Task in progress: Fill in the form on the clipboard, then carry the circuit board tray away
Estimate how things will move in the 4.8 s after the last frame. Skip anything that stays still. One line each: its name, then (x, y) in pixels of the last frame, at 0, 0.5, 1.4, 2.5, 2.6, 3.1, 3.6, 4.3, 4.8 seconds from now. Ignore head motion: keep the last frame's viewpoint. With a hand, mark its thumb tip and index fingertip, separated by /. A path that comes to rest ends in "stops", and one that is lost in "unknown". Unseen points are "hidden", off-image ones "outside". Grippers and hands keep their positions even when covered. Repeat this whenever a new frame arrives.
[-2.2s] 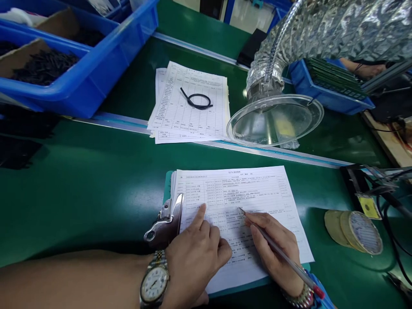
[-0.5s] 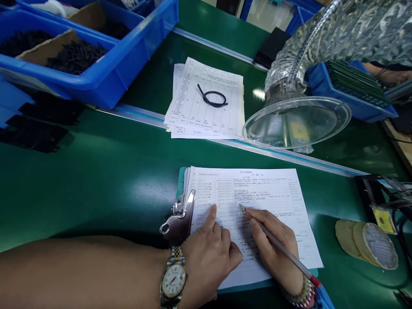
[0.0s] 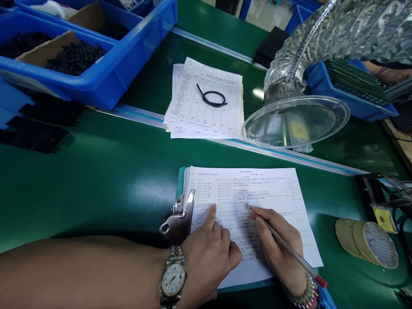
pen with red end: (286, 245) (305, 255) (298, 249) (298, 253) (294, 254) (278, 245) (279, 243) (290, 243) (292, 241)
teal clipboard with form: (246, 226) (249, 213) stops
left hand: (214, 296)/(225, 247) (212, 277)/(226, 232) (230, 265)/(228, 257) (231, 261)/(228, 249) (233, 263)/(229, 249) (230, 259)/(230, 250) (231, 261)/(229, 251) stops
right hand: (259, 220)/(253, 210) (273, 231)/(266, 218) (271, 228)/(264, 216) (269, 228)/(261, 215) (267, 229)/(260, 215) (254, 226)/(246, 212) (255, 224)/(248, 210) (266, 223)/(259, 210) (266, 224)/(259, 211)

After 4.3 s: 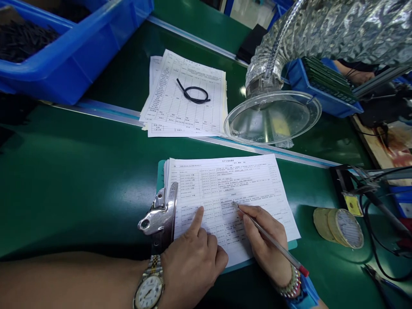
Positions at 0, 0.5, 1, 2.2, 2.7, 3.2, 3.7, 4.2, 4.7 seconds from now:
pen with red end: (270, 239) (273, 236) (275, 235) (289, 238) (287, 240) (286, 239) (273, 257) (279, 237) (275, 236)
left hand: (219, 267)/(211, 251) (217, 264)/(211, 252) (212, 256)/(211, 250) (212, 268)/(211, 245) (214, 265)/(211, 253) (212, 259)/(211, 251) (207, 257)/(210, 253) stops
right hand: (249, 220)/(242, 208) (249, 221)/(241, 209) (251, 218)/(244, 206) (259, 217)/(253, 208) (257, 219)/(252, 208) (257, 218)/(252, 208) (248, 233)/(240, 221) (253, 220)/(246, 208) (250, 220)/(244, 208)

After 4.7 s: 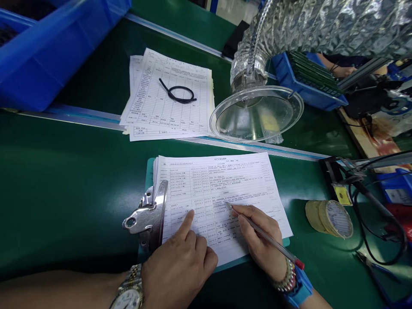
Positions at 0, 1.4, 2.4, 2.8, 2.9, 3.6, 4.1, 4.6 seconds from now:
pen with red end: (265, 235) (264, 235) (267, 234) (269, 234) (270, 236) (265, 254) stops
right hand: (241, 220)/(233, 208) (240, 221)/(233, 210) (243, 217)/(235, 206) (245, 217)/(239, 207) (245, 222)/(238, 210) (241, 235)/(232, 221) stops

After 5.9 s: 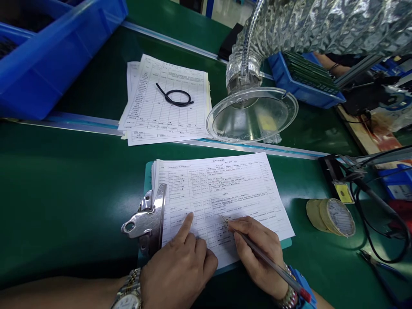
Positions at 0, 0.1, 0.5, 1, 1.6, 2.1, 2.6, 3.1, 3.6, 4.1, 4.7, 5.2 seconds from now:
pen with red end: (267, 257) (266, 258) (266, 258) (267, 259) (264, 258) (263, 257) (262, 260) (259, 271) (265, 272) (297, 248) (270, 261) (276, 256)
left hand: (199, 262)/(202, 258) (199, 263)/(202, 258) (200, 264)/(202, 260) (200, 262)/(204, 257) (201, 266)/(202, 266) (205, 273)/(204, 270) (204, 271)/(203, 270) (200, 273)/(204, 269) (200, 273)/(204, 270) (204, 276)/(206, 257) (200, 269)/(204, 268) (203, 270)/(203, 267)
right hand: (239, 237)/(230, 225) (238, 237)/(229, 225) (239, 237)/(230, 227) (240, 238)/(230, 226) (239, 235)/(229, 226) (240, 236)/(230, 226) (239, 239)/(229, 230) (237, 247)/(225, 235) (240, 248)/(229, 235) (271, 225)/(265, 215) (249, 241)/(239, 227) (252, 236)/(245, 222)

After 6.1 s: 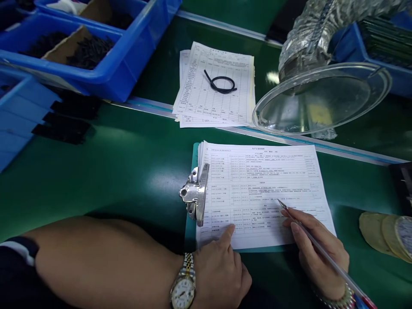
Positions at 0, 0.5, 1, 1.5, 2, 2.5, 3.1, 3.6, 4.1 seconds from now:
pen with red end: (325, 253) (327, 255) (328, 258) (332, 258) (360, 269) (365, 268) (370, 268) stops
left hand: (239, 271)/(235, 266) (235, 270)/(236, 255) (243, 273)/(252, 254) (241, 266)/(252, 253) (236, 254)/(253, 251) (236, 255)/(253, 253) (236, 254)/(253, 253) (236, 254)/(254, 252) (234, 251)/(260, 245)
right hand: (292, 228)/(289, 211) (293, 229)/(289, 212) (293, 229)/(289, 213) (298, 231)/(294, 213) (318, 237)/(321, 217) (322, 235)/(326, 215) (325, 235)/(335, 216) (325, 235)/(332, 216) (325, 235)/(331, 215)

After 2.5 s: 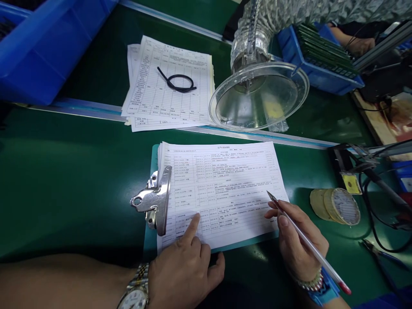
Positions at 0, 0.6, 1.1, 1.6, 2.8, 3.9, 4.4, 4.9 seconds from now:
pen with red end: (308, 242) (312, 241) (311, 241) (311, 241) (293, 199) (287, 224) hidden hidden
teal clipboard with form: (218, 197) (218, 197) (218, 197) (218, 197) (231, 211) (228, 225) (217, 264) hidden
left hand: (204, 261)/(222, 253) (203, 260)/(222, 253) (203, 260)/(223, 252) (202, 257)/(229, 243) (151, 184)/(152, 169) (159, 181)/(155, 186) (157, 248)/(163, 216) unknown
right hand: (279, 220)/(279, 202) (281, 220)/(284, 201) (282, 219)/(283, 201) (281, 219)/(282, 201) (285, 193)/(278, 181) (275, 236)/(277, 201) unknown

